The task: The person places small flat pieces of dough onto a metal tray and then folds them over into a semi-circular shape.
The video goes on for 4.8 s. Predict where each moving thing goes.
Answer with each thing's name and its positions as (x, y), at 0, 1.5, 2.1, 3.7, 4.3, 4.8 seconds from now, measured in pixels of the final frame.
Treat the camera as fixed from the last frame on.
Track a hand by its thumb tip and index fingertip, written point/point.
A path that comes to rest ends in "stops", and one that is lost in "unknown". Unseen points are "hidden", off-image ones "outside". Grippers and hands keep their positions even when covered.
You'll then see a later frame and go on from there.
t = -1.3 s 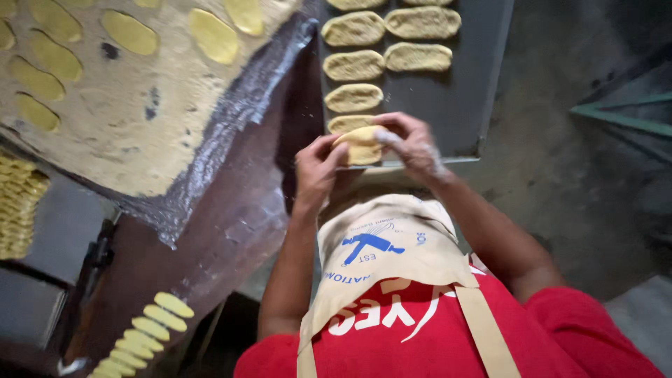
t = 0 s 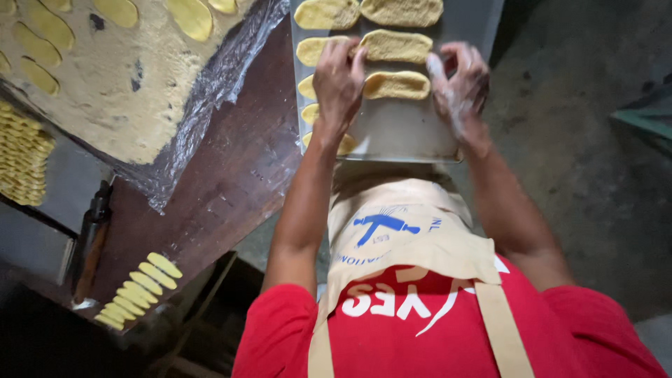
left hand: (363, 51)/(360, 45) (366, 86)/(362, 89) (361, 44)/(360, 38) unknown
right hand: (432, 56)/(441, 53) (425, 90)/(428, 91) (453, 35)/(455, 38) (465, 24)/(463, 34) (477, 7)/outside (482, 0)/(490, 16)

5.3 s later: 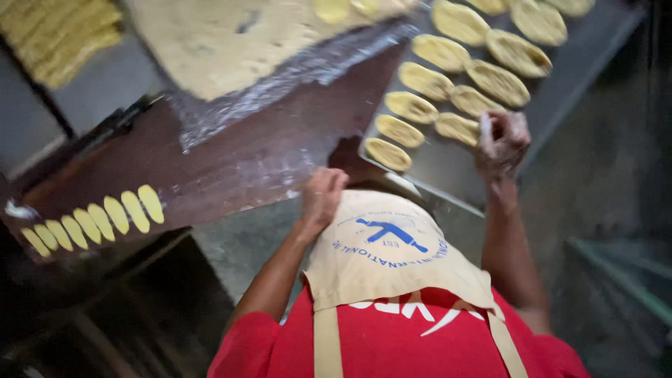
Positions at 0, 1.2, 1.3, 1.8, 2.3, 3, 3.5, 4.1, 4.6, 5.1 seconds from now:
flat oval dough piece: hidden outside outside (297, 53) (435, 170) (453, 154) (463, 146) stops
flat oval dough piece: hidden hidden hidden hidden hidden hidden hidden outside outside (351, 148)
left hand: (345, 174)/(343, 175) (223, 136)/(228, 135) (222, 138)/(228, 138) (269, 85)/(282, 60) (411, 161)/(408, 159) (436, 141)/(429, 142) (436, 146)/(434, 142) (225, 144)/(234, 151) (220, 132)/(226, 135) (339, 153)/(342, 144)
right hand: (484, 114)/(484, 114) outside outside (321, 28)/(323, 32) (456, 174)/(466, 166) (474, 160)/(479, 158) (481, 142)/(490, 144) (205, 6)/(197, 6) outside (367, 131)/(362, 124)

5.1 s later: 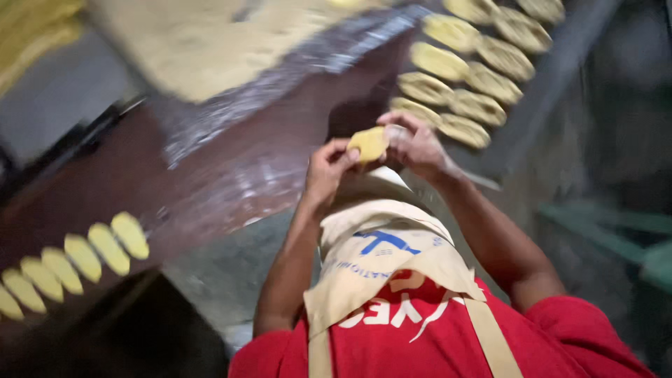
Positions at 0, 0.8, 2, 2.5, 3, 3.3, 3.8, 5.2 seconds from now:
flat oval dough piece: (368, 144) (451, 163) hidden hidden (461, 155) stops
flat oval dough piece: hidden hidden hidden outside outside outside (323, 51) (580, 3)
left hand: (356, 150)/(355, 142) (435, 151)/(430, 152) (312, 154)/(309, 153) (218, 163)/(222, 160) (218, 147)/(224, 144) (174, 113)/(185, 113) (313, 59)/(310, 53) outside
right hand: (386, 123)/(377, 118) (469, 167)/(473, 164) (421, 106)/(425, 105) outside unknown

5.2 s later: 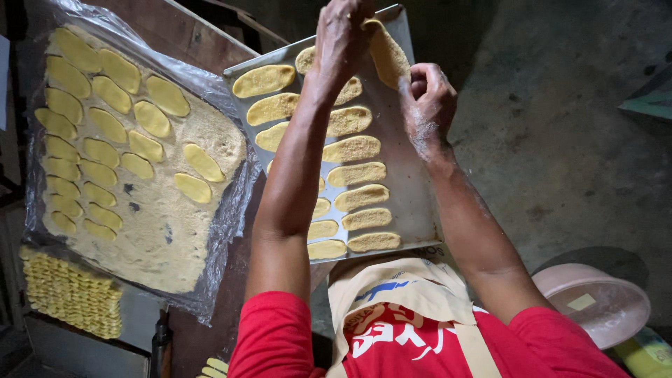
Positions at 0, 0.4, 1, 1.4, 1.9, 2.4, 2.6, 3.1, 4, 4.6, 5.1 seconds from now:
flat oval dough piece: (386, 55) (402, 63) stops
flat oval dough piece: hidden hidden (103, 234) (103, 234) (106, 246) (247, 234) (332, 207) (423, 125) (414, 106) (449, 120) (484, 134)
right hand: (406, 78)/(409, 77) (420, 69)/(430, 70) (189, 200)/(186, 199) (153, 213)/(138, 212) (95, 241)/(96, 243) (250, 233)/(246, 211) (348, 201)/(354, 185) (438, 141)/(442, 137) (439, 118)/(447, 126) (293, 191)/(295, 191) (162, 204)/(153, 207)

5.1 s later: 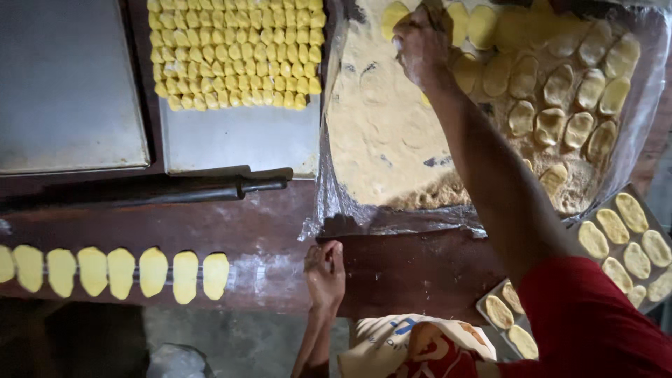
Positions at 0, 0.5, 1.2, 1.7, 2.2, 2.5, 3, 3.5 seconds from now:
flat oval dough piece: (395, 19) (422, 31) (475, 252) (571, 294) (545, 197) (546, 196) (601, 306) (601, 306)
left hand: (337, 247)/(338, 244) (345, 221)/(346, 218) (462, 250)/(456, 235) (566, 271)/(570, 265) (526, 173)/(530, 172) (520, 165)/(519, 163) (572, 255)/(557, 252) (351, 232)/(348, 229)
right hand: (400, 50)/(393, 40) (407, 31)/(402, 36) (485, 251)/(483, 241) (569, 307)/(570, 304) (550, 214)/(550, 213) (545, 210)/(554, 214) (579, 305)/(588, 303) (432, 113)/(430, 119)

